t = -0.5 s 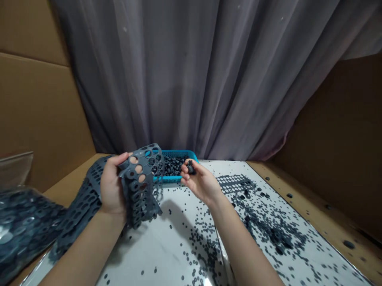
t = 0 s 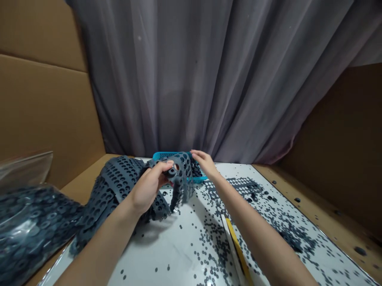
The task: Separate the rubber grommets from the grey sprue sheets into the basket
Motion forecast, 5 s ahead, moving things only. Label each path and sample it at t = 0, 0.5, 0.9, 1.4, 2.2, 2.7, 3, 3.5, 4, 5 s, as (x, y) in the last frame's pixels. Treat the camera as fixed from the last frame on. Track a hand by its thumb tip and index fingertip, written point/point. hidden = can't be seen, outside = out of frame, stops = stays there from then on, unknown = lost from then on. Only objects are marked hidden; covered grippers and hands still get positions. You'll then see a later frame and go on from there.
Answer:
grey perforated rubber sprue sheet: (178, 176) (201, 227) (206, 251) (200, 254) (198, 260) (198, 260) (197, 253) (198, 257) (194, 250) (194, 252)
right hand: (193, 154)/(190, 153) (208, 227)/(209, 222) (222, 246)/(222, 242) (218, 271)/(226, 265) outside outside outside outside (204, 262)/(213, 285) (205, 269)/outside

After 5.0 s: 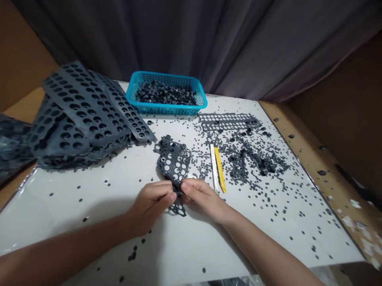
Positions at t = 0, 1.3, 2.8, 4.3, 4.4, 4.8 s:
left hand: (173, 189)/(162, 205) (171, 198)/(166, 206) (174, 190)/(161, 208) (180, 196)/(182, 207) (177, 195)/(179, 208) (174, 193)/(181, 203)
right hand: (183, 183)/(192, 198) (192, 176)/(191, 196) (180, 194)/(185, 206) (180, 188)/(188, 201) (183, 187)/(190, 197) (185, 185)/(193, 191)

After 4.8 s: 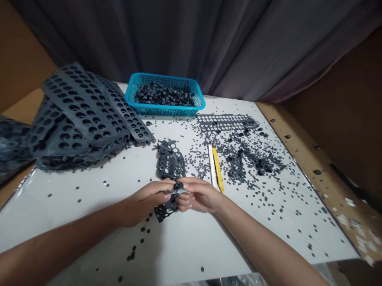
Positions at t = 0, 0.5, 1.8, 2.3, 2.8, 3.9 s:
grey perforated rubber sprue sheet: (170, 175) (166, 178) (171, 175) (170, 182) (171, 186) (168, 178)
left hand: (172, 193)/(179, 203) (162, 187)/(167, 187) (177, 212)/(174, 210) unknown
right hand: (182, 185)/(191, 191) (192, 178)/(197, 191) (171, 215)/(193, 208) (173, 217)/(185, 218) (176, 195)/(183, 215) (173, 211)/(181, 215)

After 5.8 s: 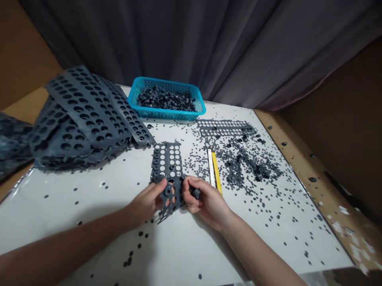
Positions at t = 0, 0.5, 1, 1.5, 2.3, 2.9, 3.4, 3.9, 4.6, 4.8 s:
handful of black rubber grommets: (195, 192) (193, 200) hidden hidden (199, 196) (204, 193) hidden hidden hidden (197, 184)
left hand: (170, 179)/(171, 192) (181, 197)/(172, 213) (178, 187)/(165, 210) (174, 183)/(171, 198) (173, 186)/(173, 199) (172, 186)/(172, 204) (186, 213)/(180, 210) (180, 203)/(175, 216) (173, 178)/(168, 187) (176, 187)/(173, 197)
right hand: (189, 181)/(189, 189) (180, 201)/(184, 209) (176, 195)/(180, 209) (196, 176)/(196, 193) (176, 202)/(193, 200) (197, 182)/(199, 189) (173, 207)/(184, 206) (177, 207)/(184, 215) (197, 176)/(198, 193) (195, 179)/(195, 193)

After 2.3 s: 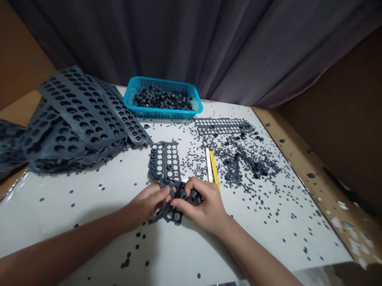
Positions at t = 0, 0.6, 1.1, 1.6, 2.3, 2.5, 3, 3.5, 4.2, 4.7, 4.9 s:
grey perforated rubber sprue sheet: (167, 180) (167, 181) (166, 184) (167, 184) (166, 181) (167, 182) (166, 177) (167, 178) (171, 191) stops
handful of black rubber grommets: (195, 195) (200, 192) hidden hidden hidden (193, 183) hidden hidden (194, 182) (200, 178) (198, 172)
left hand: (170, 186)/(170, 199) (169, 186)/(169, 204) (183, 213)/(178, 209) (176, 202)/(172, 216) (169, 177)/(165, 187) (172, 187)/(170, 197) (178, 205)/(171, 213) (174, 187)/(163, 208) (167, 179)/(158, 194) (169, 180)/(165, 189) (168, 180)/(167, 190)
right hand: (172, 202)/(189, 199) (193, 181)/(195, 188) (170, 207)/(180, 206) (173, 207)/(181, 215) (193, 175)/(195, 193) (191, 179)/(192, 193) (173, 198)/(180, 206) (174, 198)/(176, 217) (195, 171)/(194, 190) (203, 163)/(198, 187) (202, 154)/(195, 176)

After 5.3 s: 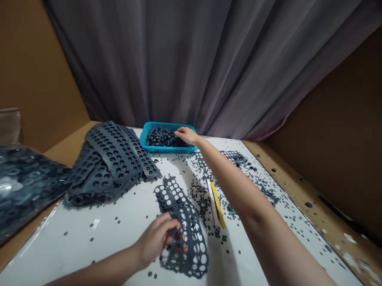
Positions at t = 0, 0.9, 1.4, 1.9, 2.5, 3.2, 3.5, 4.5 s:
grey perforated rubber sprue sheet: (181, 226) (173, 224) (177, 225) (173, 222) (166, 216) (170, 225) stops
handful of black rubber grommets: hidden hidden hidden hidden hidden (196, 210) (198, 199) hidden
left hand: (177, 217)/(175, 228) (181, 231)/(178, 246) (179, 228)/(173, 237) (179, 214)/(172, 232) (171, 198)/(167, 213) (170, 208)/(174, 219) (172, 208)/(177, 213) (176, 212)/(170, 231)
right hand: (175, 130)/(178, 132) (177, 227)/(188, 236) (186, 214)/(190, 223) (176, 236)/(179, 245) (191, 205)/(192, 219) (201, 199)/(195, 218) (202, 194)/(194, 205) (198, 205)/(194, 207)

